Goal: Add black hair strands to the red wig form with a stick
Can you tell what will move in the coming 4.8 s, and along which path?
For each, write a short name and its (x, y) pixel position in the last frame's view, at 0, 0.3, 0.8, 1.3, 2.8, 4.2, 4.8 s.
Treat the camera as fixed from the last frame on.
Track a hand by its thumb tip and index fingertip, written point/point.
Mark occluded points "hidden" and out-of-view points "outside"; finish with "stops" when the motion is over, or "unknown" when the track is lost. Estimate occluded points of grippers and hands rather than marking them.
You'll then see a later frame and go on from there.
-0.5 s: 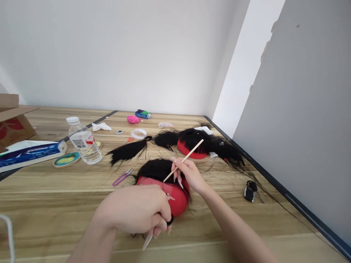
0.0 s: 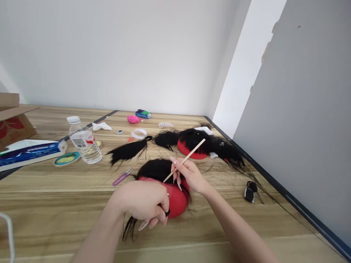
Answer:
thin lock of black hair: (166, 213) (163, 206) (163, 204) (165, 202) (132, 217) (127, 212) (127, 212)
left hand: (157, 216)/(156, 230) (156, 210)/(158, 222) (157, 210)/(159, 222) (158, 210)/(159, 220) (159, 209)/(159, 219) (156, 206)/(152, 214) (156, 205)/(152, 213)
right hand: (173, 161)/(173, 173) (170, 166)/(172, 180) (170, 164)/(172, 177) (171, 160)/(178, 176) (172, 159)/(173, 173) stops

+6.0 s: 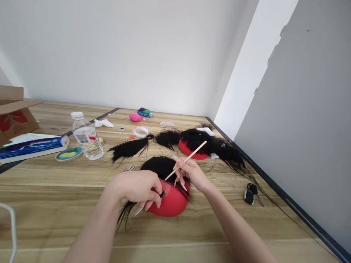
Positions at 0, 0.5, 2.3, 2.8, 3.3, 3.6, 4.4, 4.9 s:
thin lock of black hair: (127, 209) (125, 217) hidden hidden hidden hidden (125, 208) (127, 207)
left hand: (157, 202)/(155, 212) (156, 210)/(154, 222) unknown

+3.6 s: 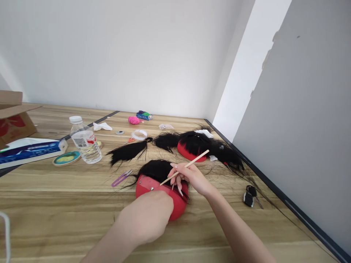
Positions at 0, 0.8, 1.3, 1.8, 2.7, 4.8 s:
thin wooden stick: (185, 167) (183, 166) (185, 165) (186, 166) (194, 160) hidden
thin lock of black hair: hidden (123, 213) (124, 212) (125, 212) (131, 208) (135, 183)
left hand: (159, 220)/(159, 231) (153, 207)/(149, 217) (153, 206)/(150, 215) (153, 206)/(150, 214) (155, 197)/(152, 211) (156, 155)/(156, 161)
right hand: (174, 165)/(170, 178) (175, 159)/(172, 178) (175, 158)/(175, 179) (175, 159)/(176, 179) (188, 152)/(186, 166) unknown

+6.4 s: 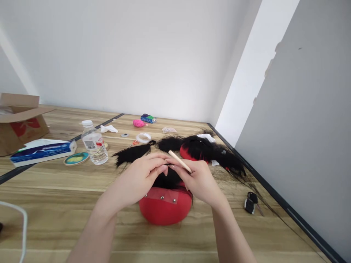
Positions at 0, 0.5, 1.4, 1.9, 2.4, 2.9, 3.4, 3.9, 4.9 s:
thin wooden stick: (180, 161) (193, 155) (176, 187) (181, 176) (189, 177) (190, 175) (176, 182) (177, 178) (181, 171)
thin lock of black hair: (167, 165) (151, 160) (121, 159) (121, 160) (168, 160) (143, 167) (119, 166) (121, 169) (150, 187)
left hand: (165, 165)/(169, 174) (143, 157)/(146, 176) (127, 144)/(128, 150) (130, 144)/(129, 151) (165, 159)/(167, 169) (144, 147)/(140, 161) (134, 145)/(136, 151) (139, 146)/(140, 153) (171, 175)/(165, 188)
right hand: (175, 167)/(164, 166) (186, 162)/(178, 158) (161, 202)/(158, 168) (164, 172)/(161, 169) (170, 165)/(164, 167) (170, 164)/(167, 167) (158, 188)/(154, 169) (163, 193)/(159, 165) (167, 165)/(164, 170)

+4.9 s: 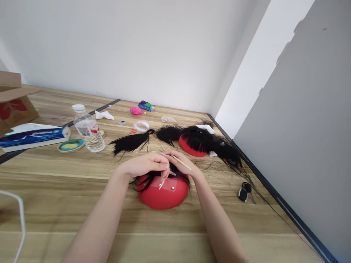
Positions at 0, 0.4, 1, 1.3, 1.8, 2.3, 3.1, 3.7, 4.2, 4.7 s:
thin wooden stick: (180, 162) (200, 145) (176, 157) (175, 153) (171, 149) stops
thin lock of black hair: (149, 178) (148, 172) (143, 168) (141, 172) hidden hidden hidden hidden hidden hidden
left hand: (171, 167)/(164, 179) (166, 160)/(162, 168) (162, 150)/(159, 156) (163, 150)/(162, 156) (167, 151)/(164, 156) stops
right hand: (166, 156)/(163, 160) (187, 139)/(180, 142) (165, 169)/(165, 171) (164, 161)/(167, 167) (161, 155)/(165, 165) (160, 157)/(162, 164) (159, 158)/(161, 166) (159, 158)/(162, 168) stops

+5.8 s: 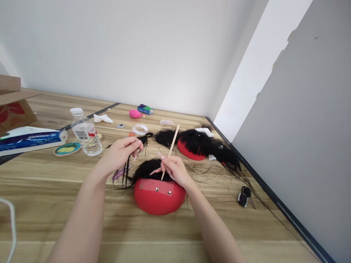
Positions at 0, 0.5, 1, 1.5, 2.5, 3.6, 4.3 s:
thin lock of black hair: (128, 164) (114, 207) hidden hidden hidden (123, 211) (125, 212)
left hand: (142, 143)/(141, 151) (150, 181)/(145, 193) (151, 184)/(150, 195) (152, 181)/(154, 192) (150, 187)/(150, 198) stops

